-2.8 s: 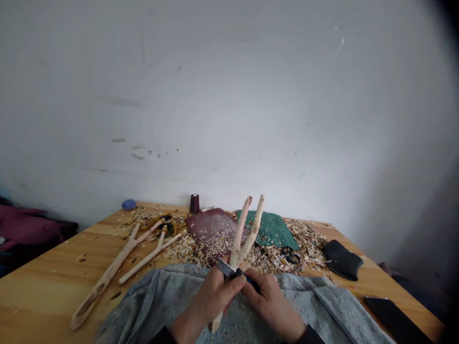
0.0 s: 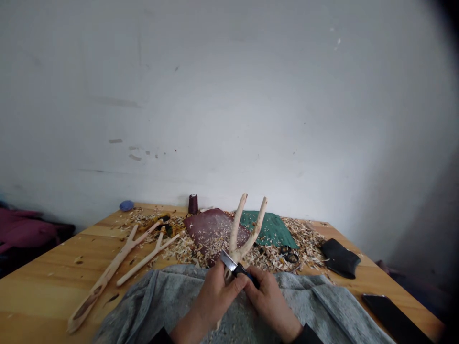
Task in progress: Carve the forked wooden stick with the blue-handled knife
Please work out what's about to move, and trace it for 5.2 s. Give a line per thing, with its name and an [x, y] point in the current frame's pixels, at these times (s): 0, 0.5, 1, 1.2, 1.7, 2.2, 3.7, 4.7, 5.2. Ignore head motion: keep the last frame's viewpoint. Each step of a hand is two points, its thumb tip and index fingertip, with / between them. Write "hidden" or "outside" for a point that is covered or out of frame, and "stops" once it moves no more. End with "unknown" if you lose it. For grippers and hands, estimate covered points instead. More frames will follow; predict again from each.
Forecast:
forked wooden stick: [235, 256] [236, 257] [234, 258] [235, 257] [235, 259] [233, 265] [229, 266] [231, 266] [233, 264]
blue-handled knife: [247, 274] [247, 274] [251, 268] [249, 274] [249, 275] [249, 276] [243, 283] [244, 279] [245, 274]
left hand: [246, 274]/[241, 262] [247, 280]/[241, 270] [247, 273]/[239, 263] [248, 274]/[240, 268] [248, 279]/[241, 274] [240, 275]/[237, 274] [236, 276]/[229, 282] [239, 270]/[231, 282] [241, 264]/[234, 284]
right hand: [238, 273]/[241, 288] [239, 272]/[244, 289] [244, 268]/[249, 281] [241, 274]/[246, 287] [238, 275]/[242, 287] [245, 273]/[244, 277] [243, 288]/[236, 274] [254, 282]/[243, 273] [257, 280]/[244, 267]

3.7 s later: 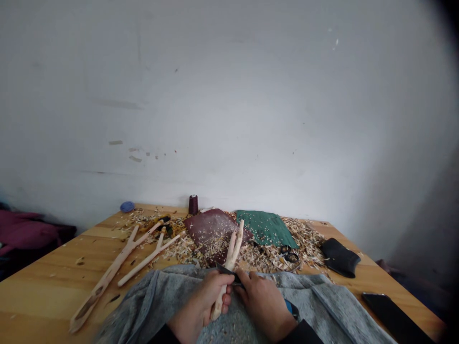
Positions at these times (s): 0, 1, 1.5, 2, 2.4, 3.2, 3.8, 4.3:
blue-handled knife: [242, 283] [244, 278] [244, 273] [246, 281] [245, 276] [245, 279] [245, 280] [246, 284]
left hand: [236, 275]/[229, 282] [239, 270]/[231, 282] [240, 263]/[234, 283] [241, 267]/[232, 279] [239, 265]/[234, 282] [244, 271]/[234, 279] stops
right hand: [242, 287]/[236, 273] [254, 282]/[242, 273] [257, 280]/[243, 266] [250, 285]/[241, 277] [257, 281]/[243, 269] [253, 282]/[242, 272] [254, 284]/[241, 272] [251, 285]/[242, 278]

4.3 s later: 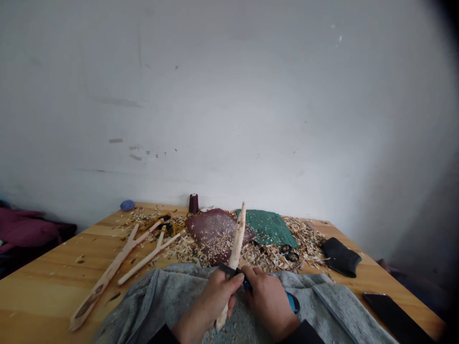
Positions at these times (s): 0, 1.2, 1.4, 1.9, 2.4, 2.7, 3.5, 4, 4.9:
left hand: [246, 272]/[236, 283] [245, 270]/[238, 281] [245, 269]/[237, 285] [244, 267]/[237, 281] [244, 265]/[238, 281] [244, 266]/[239, 278] stops

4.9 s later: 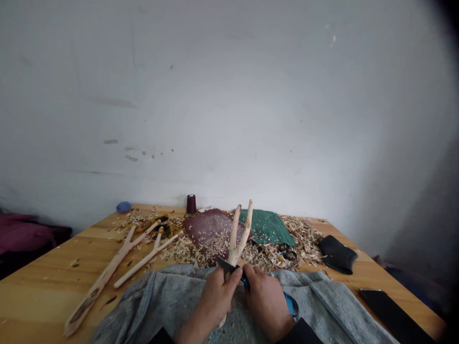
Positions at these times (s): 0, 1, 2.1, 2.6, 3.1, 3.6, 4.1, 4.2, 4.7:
left hand: [242, 267]/[237, 277] [241, 266]/[237, 280] [243, 268]/[237, 279] [243, 267]/[234, 288] [242, 265]/[234, 294] [246, 272]/[237, 287] stops

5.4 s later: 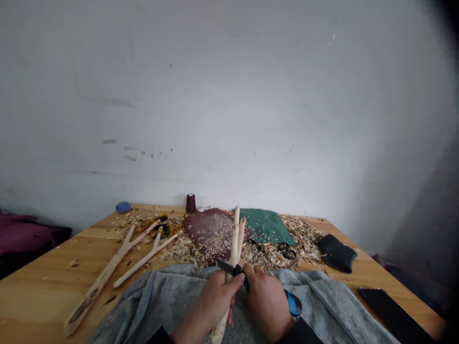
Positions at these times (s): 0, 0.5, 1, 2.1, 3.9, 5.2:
left hand: [245, 271]/[234, 292] [243, 271]/[233, 286] [245, 266]/[231, 299] [241, 278]/[233, 292] [245, 284]/[238, 284] [246, 288]/[238, 290]

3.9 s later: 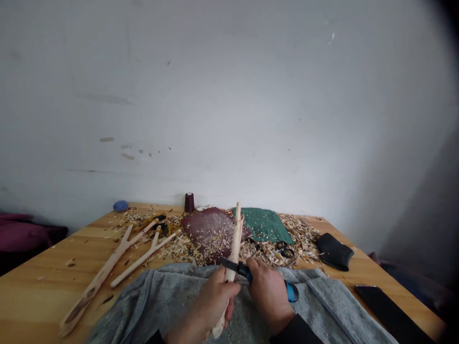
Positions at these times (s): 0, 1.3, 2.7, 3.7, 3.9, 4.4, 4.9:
forked wooden stick: [232, 264] [232, 269] [228, 272] [228, 271] [232, 273] [222, 268] [229, 271]
blue-handled knife: [247, 273] [246, 277] [242, 286] [242, 285] [248, 278] [241, 287] [246, 280]
left hand: [243, 283]/[237, 282] [245, 286]/[236, 289] [234, 293]/[230, 302] [236, 293]/[231, 300] [236, 301]/[233, 296] [229, 289]/[225, 297] [236, 295]/[232, 292]
right hand: [259, 273]/[248, 268] [256, 275]/[247, 275] [249, 289]/[241, 287] [248, 288]/[241, 286] [255, 281]/[248, 281] [245, 294]/[239, 287] [255, 280]/[248, 280]

